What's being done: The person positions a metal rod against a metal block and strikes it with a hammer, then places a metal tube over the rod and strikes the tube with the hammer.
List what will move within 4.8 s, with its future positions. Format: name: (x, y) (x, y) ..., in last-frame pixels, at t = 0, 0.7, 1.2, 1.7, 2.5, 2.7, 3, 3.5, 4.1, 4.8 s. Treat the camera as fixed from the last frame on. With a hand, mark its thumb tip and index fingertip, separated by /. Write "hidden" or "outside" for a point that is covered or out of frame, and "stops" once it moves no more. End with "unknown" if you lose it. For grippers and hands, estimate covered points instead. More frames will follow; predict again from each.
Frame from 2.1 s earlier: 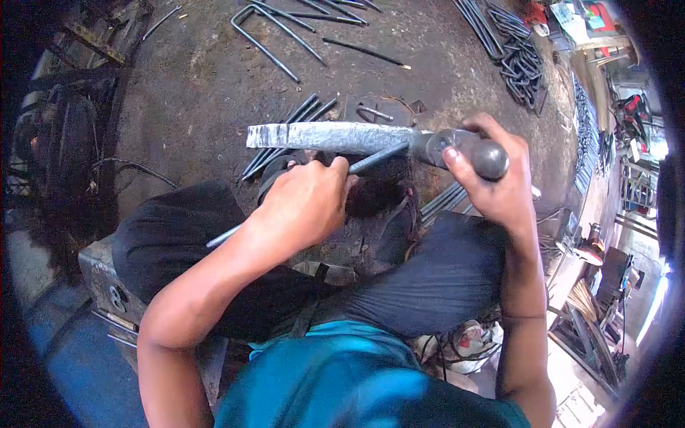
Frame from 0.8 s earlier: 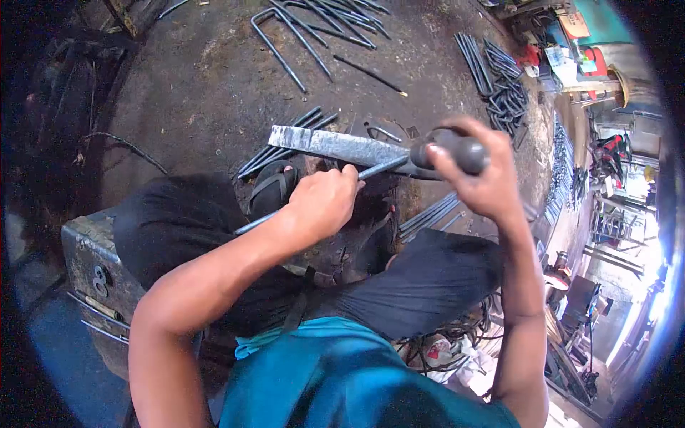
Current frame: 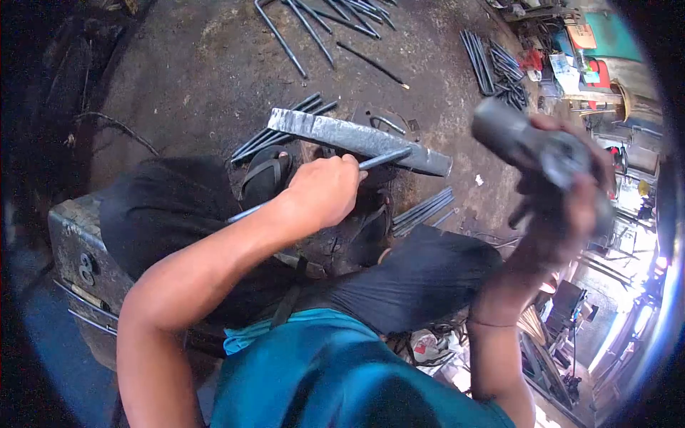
ball-peen hammer with metal handle: (541, 155) (439, 147) (439, 147) (463, 139) (453, 192) (448, 194) (441, 185) (436, 175) (422, 176) (425, 177)
straight metal rod: (362, 166) (363, 169) (371, 162) (372, 160) (389, 201) (381, 212) (380, 225) (379, 214) (376, 213) (372, 202)
left hand: (361, 175)/(341, 176) (369, 176)/(342, 188) (372, 163)/(341, 195) (370, 161)/(342, 193) (390, 208)/(355, 219) (396, 225)/(366, 228) (404, 251)/(376, 244) (393, 254)/(374, 239) (386, 254)/(368, 237) (378, 238)/(350, 222)
right hand: (585, 173)/(569, 121) (441, 136)/(449, 129) (448, 138)/(451, 133) (451, 130)/(461, 126) (496, 172)/(468, 152) (494, 176)/(462, 152) (489, 173)/(462, 152) (477, 171)/(468, 160) (444, 191)/(439, 203) (392, 214)/(390, 211)

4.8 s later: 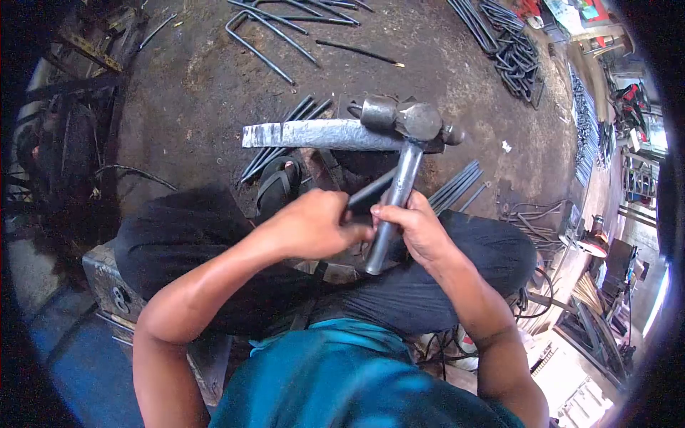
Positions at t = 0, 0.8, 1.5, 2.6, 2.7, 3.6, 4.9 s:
ball-peen hammer with metal handle: (410, 158) (468, 154) (439, 153) (458, 149) (549, 131) (397, 155) (378, 142)
straight metal rod: (355, 199) (347, 169) (345, 170) (339, 181) (337, 182) (336, 180) (338, 185)
left hand: (366, 237)/(337, 223) (355, 177)/(335, 198) (359, 174)/(339, 199) (357, 188)/(337, 213) (356, 189)/(339, 215) (341, 186)/(341, 196) (346, 187)/(350, 203)
right hand: (377, 208)/(379, 205) (440, 233)/(453, 214) (417, 213)/(430, 203) (427, 242)/(449, 224) (473, 282)/(506, 247) (368, 228)/(386, 219) (332, 233)/(363, 227)

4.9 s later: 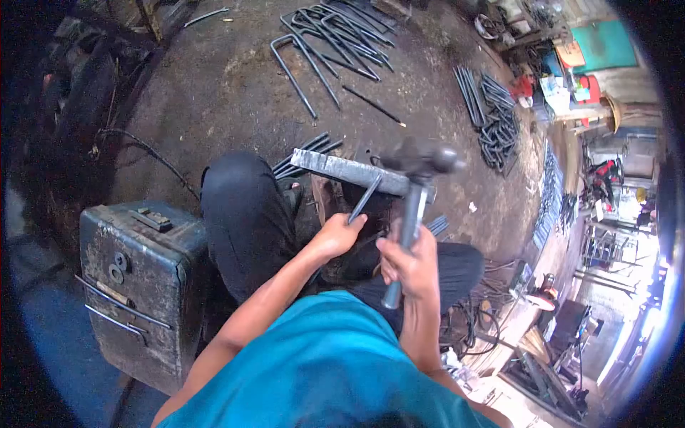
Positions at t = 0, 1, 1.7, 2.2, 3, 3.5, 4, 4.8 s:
ball-peen hammer with metal handle: (417, 190) (420, 207) (400, 205) (454, 213) (412, 213) (389, 221) (587, 234) (603, 314)
left hand: (364, 214)/(359, 227) (361, 229)/(350, 233) (359, 233)/(349, 235) (359, 227)/(349, 230) (357, 225)/(347, 227) (353, 218)/(347, 223) (352, 225)/(342, 227) (353, 224)/(344, 227)
right hand: (381, 236)/(397, 236) (374, 241)/(390, 238) (370, 246)/(383, 237) (382, 243)/(401, 238) (379, 245)/(393, 245) (362, 243)/(372, 253) (476, 255)/(503, 247) (502, 266)/(552, 254)

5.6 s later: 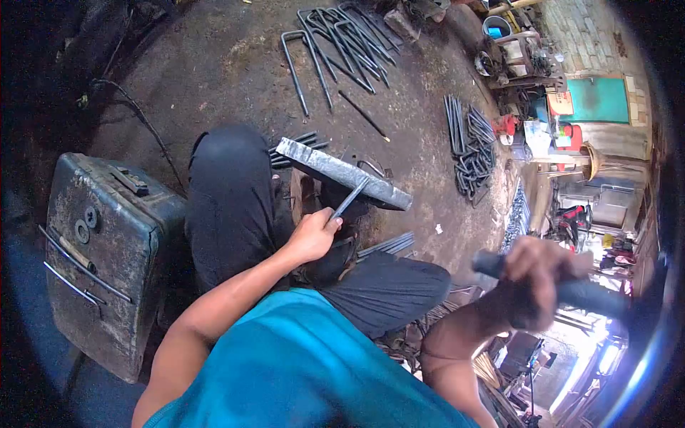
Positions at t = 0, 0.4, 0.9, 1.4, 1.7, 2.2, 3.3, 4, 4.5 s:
ball-peen hammer with metal handle: (599, 300) (384, 212) (593, 297) (425, 227) (424, 235) (379, 240) (345, 231) stops
straight metal rod: (339, 211) (339, 214) (332, 213) (335, 211) (333, 212) (335, 209) (334, 210) (310, 174) (246, 149)
left hand: (338, 219)/(333, 226) (341, 222)/(332, 224) (339, 222)/(333, 237) (343, 217)/(334, 233) (341, 218)/(332, 232) (341, 218)/(334, 231) (343, 216)/(334, 228) (322, 176)/(321, 187) (249, 115)/(257, 124)
right hand: (538, 277)/(565, 267) (357, 243)/(366, 241) (536, 257)/(571, 242) (387, 251)/(396, 251) (405, 238)/(409, 242) (375, 224)/(376, 226) (351, 227)/(333, 231) (425, 195)/(428, 189) (406, 178)/(405, 179)

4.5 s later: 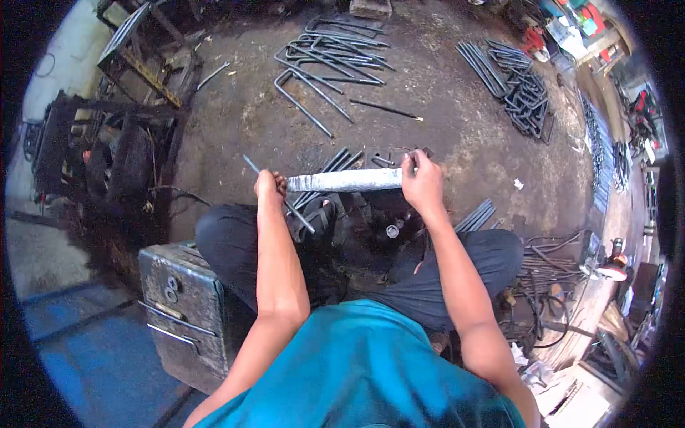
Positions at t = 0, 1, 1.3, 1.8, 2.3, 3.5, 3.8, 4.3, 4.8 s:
straight metal rod: (278, 194) (305, 168) (313, 166) (313, 180) (314, 178) (320, 171) (309, 181) (364, 233) (367, 236)
long metal anvil block: (351, 181) (374, 177) (382, 177) (380, 180) (378, 179) (388, 179) stops
left hand: (267, 166)/(276, 170) (311, 149)/(315, 156) (320, 151)/(321, 158) (322, 155)/(325, 162) (319, 158)/(323, 162) (326, 159)/(335, 164) (307, 152)/(311, 161) (369, 210)/(367, 232) (373, 221)/(376, 235)
right hand: (407, 156)/(410, 157) (436, 164)/(433, 165) (445, 161)/(442, 163) (447, 159)/(445, 161) (444, 160)/(443, 164) (452, 162)/(449, 163) (453, 162)/(449, 162) (435, 196)/(435, 191) (392, 220)/(388, 228)

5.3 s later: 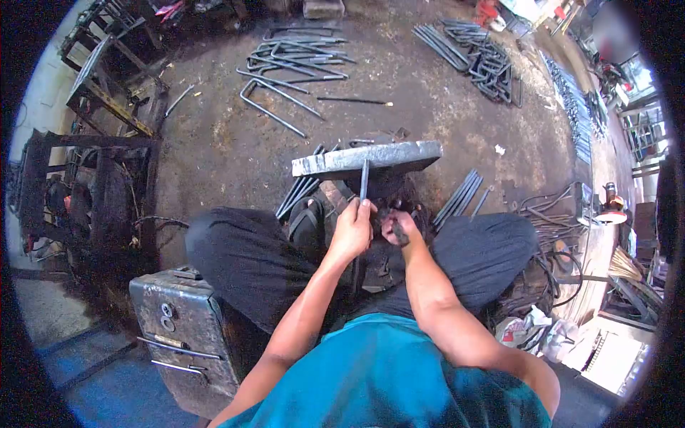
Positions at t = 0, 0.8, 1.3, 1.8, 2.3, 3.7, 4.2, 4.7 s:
ball-peen hammer with metal handle: (397, 229) (370, 194) (330, 164) (227, 77) (298, 113) (305, 73) (319, 82) (318, 111)
straight metal rod: (362, 209) (364, 196) (359, 196) (364, 194) (369, 197) (360, 201) (362, 191) (364, 189)
right hand: (389, 212)/(389, 215) (406, 207)/(412, 192) (374, 179)/(384, 189) (384, 145)/(391, 135) (391, 162)/(395, 149) (406, 195)/(425, 145) (422, 162)/(434, 141) (410, 174)/(421, 164)

